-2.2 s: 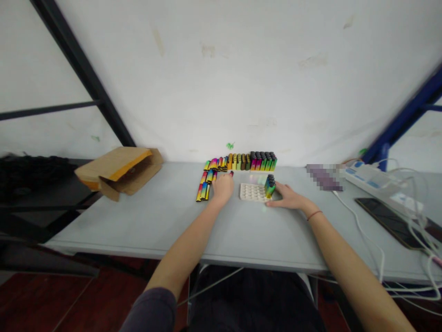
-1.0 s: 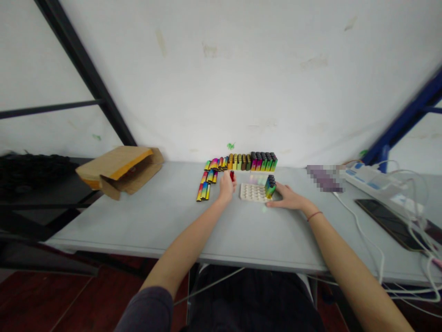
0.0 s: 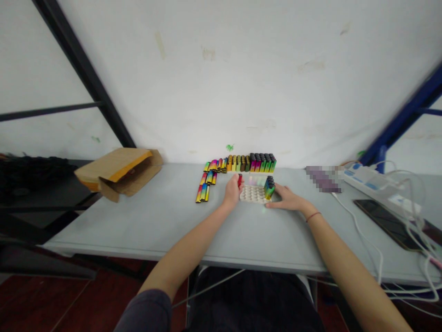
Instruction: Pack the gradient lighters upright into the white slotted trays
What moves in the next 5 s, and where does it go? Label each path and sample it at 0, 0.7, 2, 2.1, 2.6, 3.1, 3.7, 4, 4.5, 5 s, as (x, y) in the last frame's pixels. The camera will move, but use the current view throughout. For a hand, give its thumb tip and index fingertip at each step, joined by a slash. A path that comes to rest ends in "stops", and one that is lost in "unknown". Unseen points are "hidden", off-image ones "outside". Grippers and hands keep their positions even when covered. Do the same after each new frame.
red-to-yellow gradient lighter: (240, 182) (266, 197) (266, 191) stops
silver-to-gold gradient lighter: (207, 194) (207, 194) (207, 194) (209, 194) (213, 190) (230, 180) (230, 177) (234, 173) (239, 176) (236, 182)
blue-to-yellow gradient lighter: (203, 193) (203, 193) (203, 193) (204, 196) (205, 197) hidden hidden hidden (220, 184) (220, 184)
red-to-yellow gradient lighter: (199, 194) (199, 194) (199, 194) (198, 197) (199, 200) hidden hidden hidden (215, 183) (215, 183)
left hand: (237, 172)/(241, 181) (268, 195)/(269, 193) (209, 190)/(202, 192) (208, 191)/(202, 191) (214, 197)/(207, 194) (231, 182)/(223, 179) (231, 180)/(227, 178) (230, 176)/(231, 178) (241, 166)/(239, 173) (230, 162)/(240, 178)

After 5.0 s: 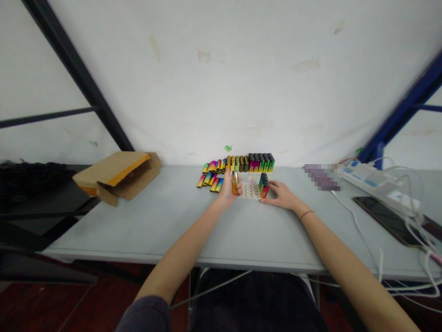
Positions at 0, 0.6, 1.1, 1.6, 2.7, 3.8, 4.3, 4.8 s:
silver-to-gold gradient lighter: (235, 183) (234, 185) (233, 184) (238, 182) (253, 179) stops
blue-to-yellow gradient lighter: (219, 185) (219, 185) (219, 185) (219, 185) (219, 185) (226, 176) (231, 172) (235, 176)
left hand: (229, 163)/(239, 179) (233, 173)/(234, 185) (230, 174)/(233, 185) (236, 169)/(237, 175) (254, 177)/(255, 176) (227, 179)/(226, 178) (237, 168)/(233, 167) (233, 160)/(237, 176)

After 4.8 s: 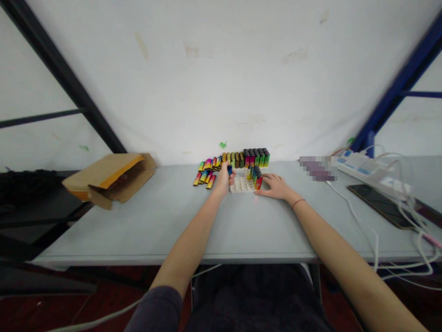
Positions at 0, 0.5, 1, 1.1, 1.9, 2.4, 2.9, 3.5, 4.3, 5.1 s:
blue-to-yellow gradient lighter: (230, 172) (224, 170) (225, 170) (224, 169) (247, 173) (249, 174) stops
red-to-yellow gradient lighter: (211, 182) (211, 182) (211, 182) (211, 182) (211, 182) (211, 182) (215, 173) (220, 163) (232, 172) (226, 169)
left hand: (227, 156)/(232, 172) (219, 157)/(226, 170) (221, 162)/(227, 169) (219, 161)/(225, 169) (248, 172)/(248, 169) (248, 175)/(250, 172) (215, 173)/(216, 170) (223, 166)/(225, 167) (230, 157)/(233, 172) (223, 156)/(228, 168)

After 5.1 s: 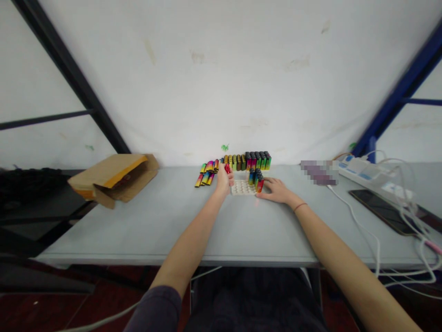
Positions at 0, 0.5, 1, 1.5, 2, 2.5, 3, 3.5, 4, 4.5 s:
red-to-yellow gradient lighter: (228, 171) (228, 171) (234, 171) (246, 176) (251, 179) stops
blue-to-yellow gradient lighter: (205, 178) (205, 178) (205, 178) (205, 178) (205, 178) (205, 178) (206, 176) (208, 174) (213, 162) (223, 171)
left hand: (225, 158)/(229, 170) (225, 158)/(229, 171) (231, 158)/(235, 171) (250, 174)/(251, 172) (253, 179)/(255, 176) (252, 178)/(253, 177) (212, 170)/(209, 169) (209, 177)/(207, 178) (217, 166)/(212, 162) (224, 161)/(226, 167)

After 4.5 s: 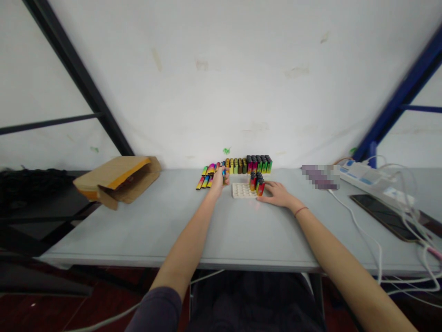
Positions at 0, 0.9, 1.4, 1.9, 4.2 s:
blue-to-yellow gradient lighter: (224, 174) hidden hidden hidden (254, 186)
magenta-to-yellow gradient lighter: (210, 183) (210, 183) (210, 183) (210, 183) (225, 177)

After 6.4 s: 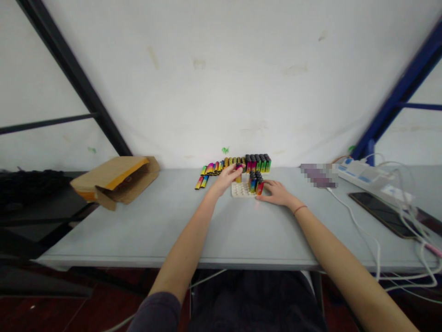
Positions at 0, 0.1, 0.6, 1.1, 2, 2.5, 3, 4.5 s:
magenta-to-yellow gradient lighter: (239, 172) (244, 179) (252, 187) stops
blue-to-yellow gradient lighter: (204, 182) (204, 182) (204, 182) (204, 182) (210, 180) (222, 173) (219, 172) (224, 175)
left hand: (244, 169)/(242, 168) (249, 177)/(248, 174) (255, 189)/(255, 183) (253, 188)/(253, 183) (214, 182)/(212, 179) (223, 170)/(223, 172) (225, 166)/(223, 172) (221, 163)/(226, 175)

